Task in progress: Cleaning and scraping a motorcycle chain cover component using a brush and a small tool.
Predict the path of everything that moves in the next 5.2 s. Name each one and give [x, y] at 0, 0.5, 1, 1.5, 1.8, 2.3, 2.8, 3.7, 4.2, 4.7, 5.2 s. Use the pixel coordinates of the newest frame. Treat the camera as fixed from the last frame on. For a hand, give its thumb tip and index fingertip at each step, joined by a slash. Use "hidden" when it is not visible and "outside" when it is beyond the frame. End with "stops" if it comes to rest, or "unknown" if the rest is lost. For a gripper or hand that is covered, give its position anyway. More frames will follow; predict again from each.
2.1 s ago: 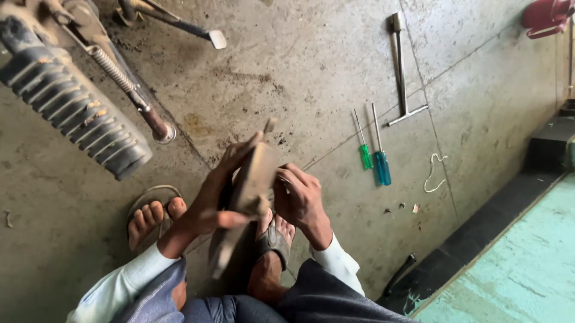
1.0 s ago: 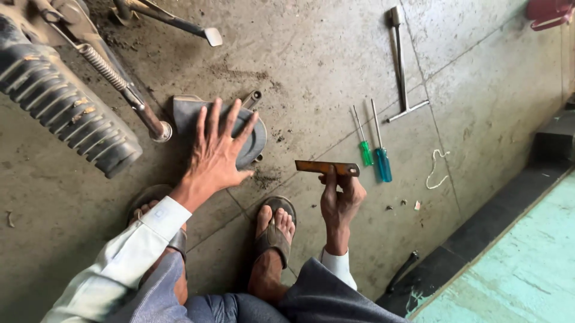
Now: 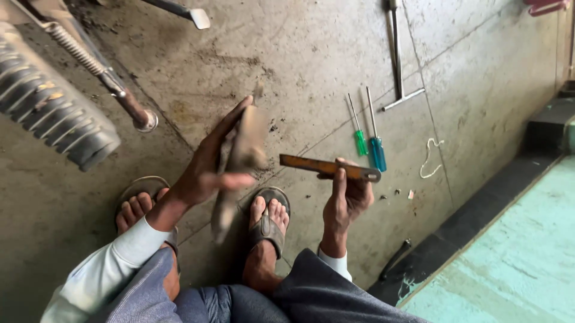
grey metal chain cover: [238, 166] [225, 164] [235, 160] [234, 151] [228, 145] [228, 144] [220, 135] [227, 137] [224, 129] stops
flat orange scraper blade: [329, 168] [281, 163] [315, 126] [302, 132] [295, 123] [302, 131] [311, 150] [292, 157] [277, 167] [266, 154] [262, 150]
left hand: [249, 180]/[246, 100] [202, 158]/[229, 157] [201, 160]/[222, 154] [173, 217]/[195, 197] [168, 226]/[191, 199] [188, 156]/[210, 127] [220, 166]/[166, 92] [214, 130]/[196, 90] [237, 159]/[211, 98] stops
right hand: [342, 168]/[343, 160] [284, 159]/[285, 156] [309, 130]/[309, 129] [295, 133]/[295, 132] [293, 130]/[288, 129] [303, 137]/[293, 135] [317, 166]/[314, 148] [293, 168]/[287, 143] [284, 188]/[271, 155] [276, 171]/[259, 142] [270, 169]/[255, 139]

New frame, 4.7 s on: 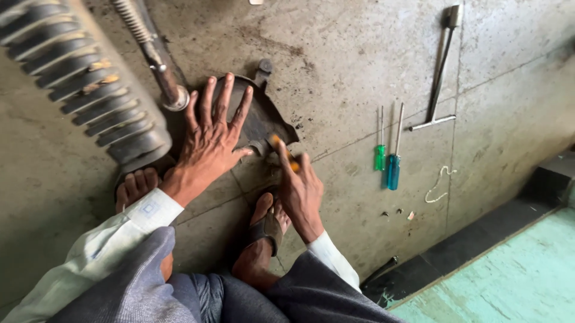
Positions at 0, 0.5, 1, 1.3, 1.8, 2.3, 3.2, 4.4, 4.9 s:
flat orange scraper blade: [286, 154] [284, 151] [286, 158] [288, 160] [276, 137] [276, 140] [276, 143] [266, 136] [303, 162]
left hand: [252, 155]/[248, 88] [254, 156]/[249, 89] [255, 159]/[251, 91] [256, 160]/[249, 91] [254, 157]/[250, 92] [247, 155]/[248, 91] [251, 159]/[248, 92] [239, 149]/[249, 92] [254, 158]/[246, 89]
right hand: [292, 174]/[283, 141] [286, 172]/[280, 139] [286, 177]/[281, 144] [291, 177]/[284, 144] [280, 163]/[275, 129] [271, 163]/[272, 130] [275, 165]/[270, 132] [261, 159]/[259, 123] [308, 180]/[300, 148]

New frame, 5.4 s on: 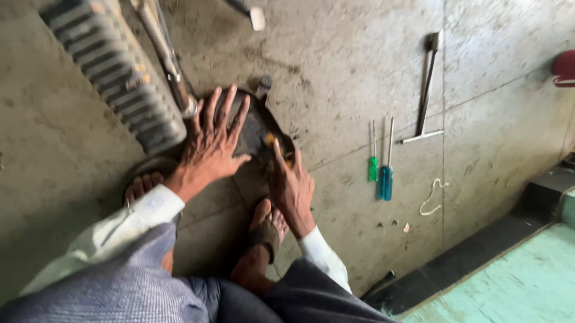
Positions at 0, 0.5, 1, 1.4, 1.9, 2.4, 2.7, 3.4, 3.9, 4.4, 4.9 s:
grey metal chain cover: [246, 130] [249, 130] [248, 130] [248, 129] [250, 135] [247, 135] [250, 138] [251, 133] [250, 129] [259, 137] [260, 137]
flat orange scraper blade: [280, 153] [295, 169] [279, 151] [269, 156] [286, 158] [283, 159] [274, 158] [281, 147] [316, 158] [328, 153] [322, 159]
left hand: [250, 161]/[247, 98] [251, 163]/[248, 98] [249, 161]/[248, 99] [247, 159]/[245, 94] [217, 124]/[235, 90] [215, 123]/[234, 91] [216, 124]/[236, 92] [215, 115]/[236, 88] [212, 116]/[216, 82] [222, 128]/[229, 90] [222, 131]/[232, 93]
right hand: [279, 174]/[278, 143] [290, 185]/[290, 154] [280, 171]/[280, 142] [271, 172]/[269, 144] [295, 174]/[280, 147] [290, 171]/[270, 146] [278, 171]/[262, 144] [274, 166]/[273, 134] [313, 171]/[328, 148] [343, 157]/[344, 156] [333, 160]/[332, 161]

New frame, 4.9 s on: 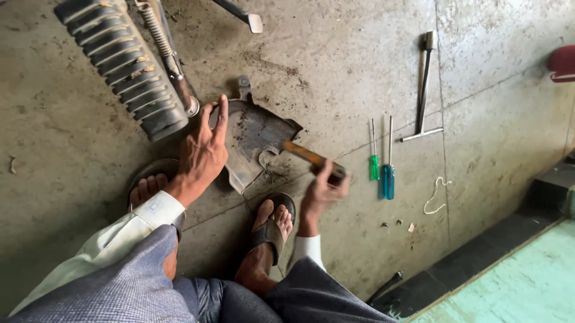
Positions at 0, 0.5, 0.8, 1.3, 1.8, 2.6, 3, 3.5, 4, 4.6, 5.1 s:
grey metal chain cover: [252, 140] [251, 140] [250, 141] [249, 140] [248, 142] [247, 136] [247, 140] [247, 140] [245, 137] [245, 141] [242, 124]
flat orange scraper blade: [314, 159] [322, 161] [335, 165] [320, 153] [322, 151] [322, 148] [313, 150] [300, 146] [294, 144] [291, 141] [249, 193]
left hand: [214, 136]/[221, 98] [213, 134]/[219, 95] [212, 136]/[219, 96] [211, 136]/[219, 96] [210, 136]/[218, 95] [209, 136]/[216, 92] [208, 132]/[216, 91] [208, 131]/[215, 91] [207, 132]/[212, 89] [204, 132]/[210, 91] [200, 119]/[208, 77]
right hand: [326, 159]/[326, 161] [331, 164]/[331, 166] [347, 170]/[345, 170] [335, 157]/[333, 156] [336, 151]/[330, 153] [336, 152]/[332, 151] [330, 151]/[330, 152] [317, 153]/[316, 147] [316, 153]/[318, 147] [311, 149]/[304, 147] [268, 199]/[266, 201]

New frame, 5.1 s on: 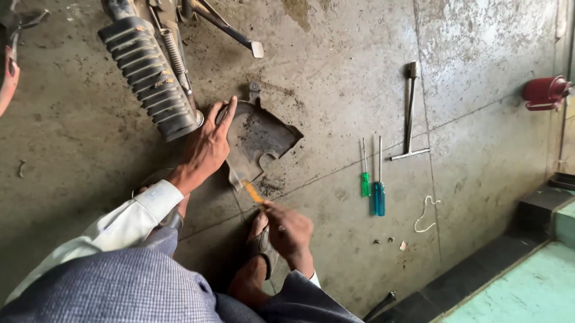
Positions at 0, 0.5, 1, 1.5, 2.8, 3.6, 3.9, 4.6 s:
grey metal chain cover: [256, 140] [253, 139] [253, 138] [253, 137] [266, 139] [258, 151] [261, 150] [265, 148]
flat orange scraper blade: [261, 202] [250, 190] [253, 185] [255, 190] [257, 166] [263, 178] [257, 178] [257, 148]
left hand: [218, 134]/[230, 97] [216, 133]/[232, 95] [215, 131]/[226, 94] [220, 129]/[229, 95] [230, 132]/[244, 100] [229, 139]/[233, 109] [226, 149]/[228, 124] [233, 149]/[230, 127]
right hand: [278, 208]/[277, 210] [255, 211]/[248, 188] [255, 207]/[252, 183] [255, 200]/[249, 182] [256, 182]/[253, 161] [263, 189]/[261, 172] [259, 193]/[254, 177] [257, 159]/[257, 147]

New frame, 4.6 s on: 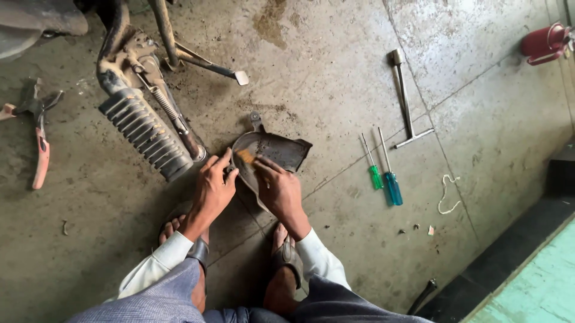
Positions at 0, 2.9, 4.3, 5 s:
grey metal chain cover: [266, 161] hidden [299, 92] [222, 143]
flat orange scraper blade: [258, 164] [305, 192] stops
right hand: [259, 174]/[257, 163] [283, 203]/[299, 176] [311, 136]/[306, 136] [286, 201]/[285, 200]

